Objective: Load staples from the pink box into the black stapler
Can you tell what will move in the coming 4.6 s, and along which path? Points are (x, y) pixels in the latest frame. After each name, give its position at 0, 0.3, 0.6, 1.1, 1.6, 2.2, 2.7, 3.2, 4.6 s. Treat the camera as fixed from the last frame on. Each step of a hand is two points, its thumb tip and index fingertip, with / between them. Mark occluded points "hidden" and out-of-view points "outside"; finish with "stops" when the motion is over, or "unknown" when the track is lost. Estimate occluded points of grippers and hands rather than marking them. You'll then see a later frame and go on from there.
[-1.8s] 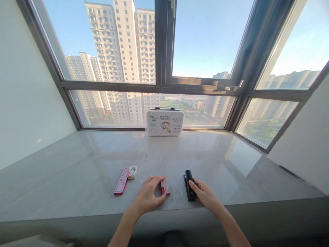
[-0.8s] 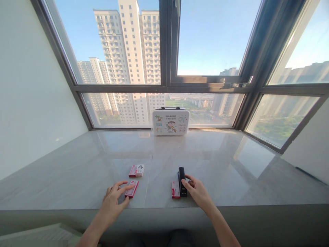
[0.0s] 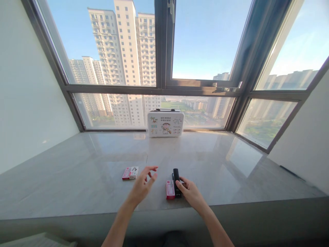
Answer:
black stapler: (176, 183) (177, 182) (177, 183) (176, 182) (176, 183) (177, 183) (185, 177) (214, 170) (214, 173)
pink staple box: (126, 174) (125, 179) (138, 195) (170, 185) (170, 186) (170, 185) (179, 180) (209, 173) (209, 175)
small white printed box: (134, 172) (134, 172) (134, 172) (134, 172) (134, 172) (160, 174) (176, 170) (204, 165) (203, 167)
left hand: (154, 178)/(155, 167) (123, 186)/(124, 179) (138, 200)/(137, 192) (174, 199)/(172, 179) (163, 184)/(161, 172) (162, 170)/(157, 180) (180, 169)/(176, 183) (205, 161)/(205, 176) (162, 183)/(161, 172)
right hand: (176, 180)/(175, 179) (176, 181)/(175, 179) (177, 181)/(175, 179) (177, 181)/(173, 180) (181, 181)/(181, 176) (172, 198)/(174, 185) (183, 192)/(182, 184) (214, 184)/(211, 176) unknown

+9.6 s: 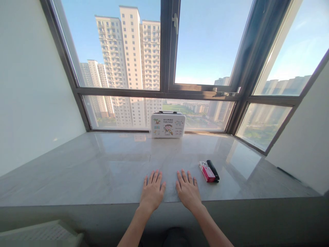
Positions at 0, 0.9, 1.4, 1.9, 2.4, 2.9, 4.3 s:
black stapler: (213, 171) (213, 171) (213, 171) (207, 169) (175, 170) (181, 172) (173, 172)
pink staple box: hidden hidden hidden hidden hidden (162, 176) (170, 186)
pink staple box: (209, 173) (209, 173) (209, 173) (203, 172) (164, 171) (149, 165) (137, 182)
small white printed box: (203, 165) (203, 165) (203, 165) (198, 164) (166, 163) stops
left hand: (164, 184)/(163, 173) (163, 186)/(163, 175) (163, 183)/(164, 182) (168, 174)/(165, 181) (168, 172)/(163, 165) (152, 166)/(149, 164) (174, 190)/(175, 180)

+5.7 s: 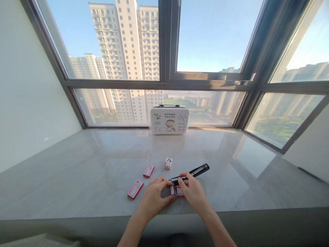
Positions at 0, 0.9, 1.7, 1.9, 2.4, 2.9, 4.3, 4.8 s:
left hand: (175, 197)/(175, 186) (173, 196)/(173, 186) (170, 187)/(171, 188) (170, 186)/(172, 188) (173, 198)/(172, 189) (173, 198)/(172, 189) (171, 191)/(171, 188) (169, 197)/(170, 188)
right hand: (181, 179)/(180, 179) (176, 176)/(174, 182) (173, 185)/(171, 184) (172, 186)/(170, 184) (173, 190)/(171, 190) (175, 192)/(173, 190) (173, 192)/(170, 189) (174, 193)/(171, 193)

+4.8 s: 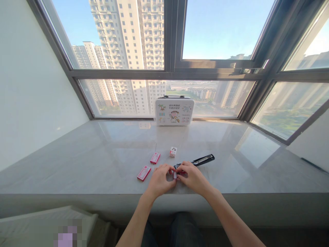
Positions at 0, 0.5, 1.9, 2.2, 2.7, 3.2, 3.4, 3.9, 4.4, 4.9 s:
black stapler: (194, 163) (194, 163) (183, 163) (183, 163) (183, 163) (194, 172) (196, 170) (158, 164) (148, 163) (149, 163)
pink staple box: (177, 176) (184, 175) (182, 176) (178, 179) (153, 173) hidden hidden hidden hidden hidden
pink staple box: (155, 158) (155, 158) (155, 158) (155, 158) (155, 158) (159, 154) (169, 151) (146, 156) (139, 154) (139, 154)
small white printed box: (173, 152) (173, 152) (173, 152) (173, 152) (173, 152) (173, 152) (176, 151) (152, 157) (144, 155) (144, 155)
left hand: (175, 180)/(176, 172) (174, 175)/(173, 172) (185, 178)/(182, 169) (180, 183)/(180, 177) (156, 172)/(153, 171) (169, 163)/(167, 152) (178, 160)/(178, 151) (154, 164)/(156, 158) (144, 161)/(147, 156) (144, 162)/(147, 157)
right hand: (180, 176)/(177, 176) (189, 176)/(189, 171) (183, 166)/(185, 162) (184, 166)/(185, 161) (183, 165)/(186, 161) (190, 169)/(193, 173) (197, 169)/(194, 172) (157, 164)/(155, 163) (149, 163)/(147, 167) (150, 163)/(147, 165)

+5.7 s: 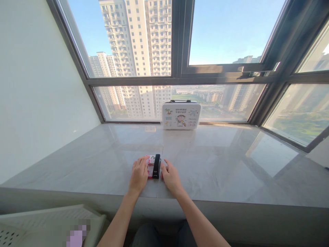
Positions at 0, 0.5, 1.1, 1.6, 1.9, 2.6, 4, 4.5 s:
left hand: (146, 164)/(151, 158) (189, 171)/(189, 163) (189, 173)/(186, 163) (189, 173)/(186, 163) (189, 173)/(186, 163) (189, 174)/(186, 163) (190, 177)/(187, 166) (190, 178)/(187, 167)
right hand: (163, 164)/(164, 160) (197, 171)/(197, 161) (194, 175)/(197, 164) unknown

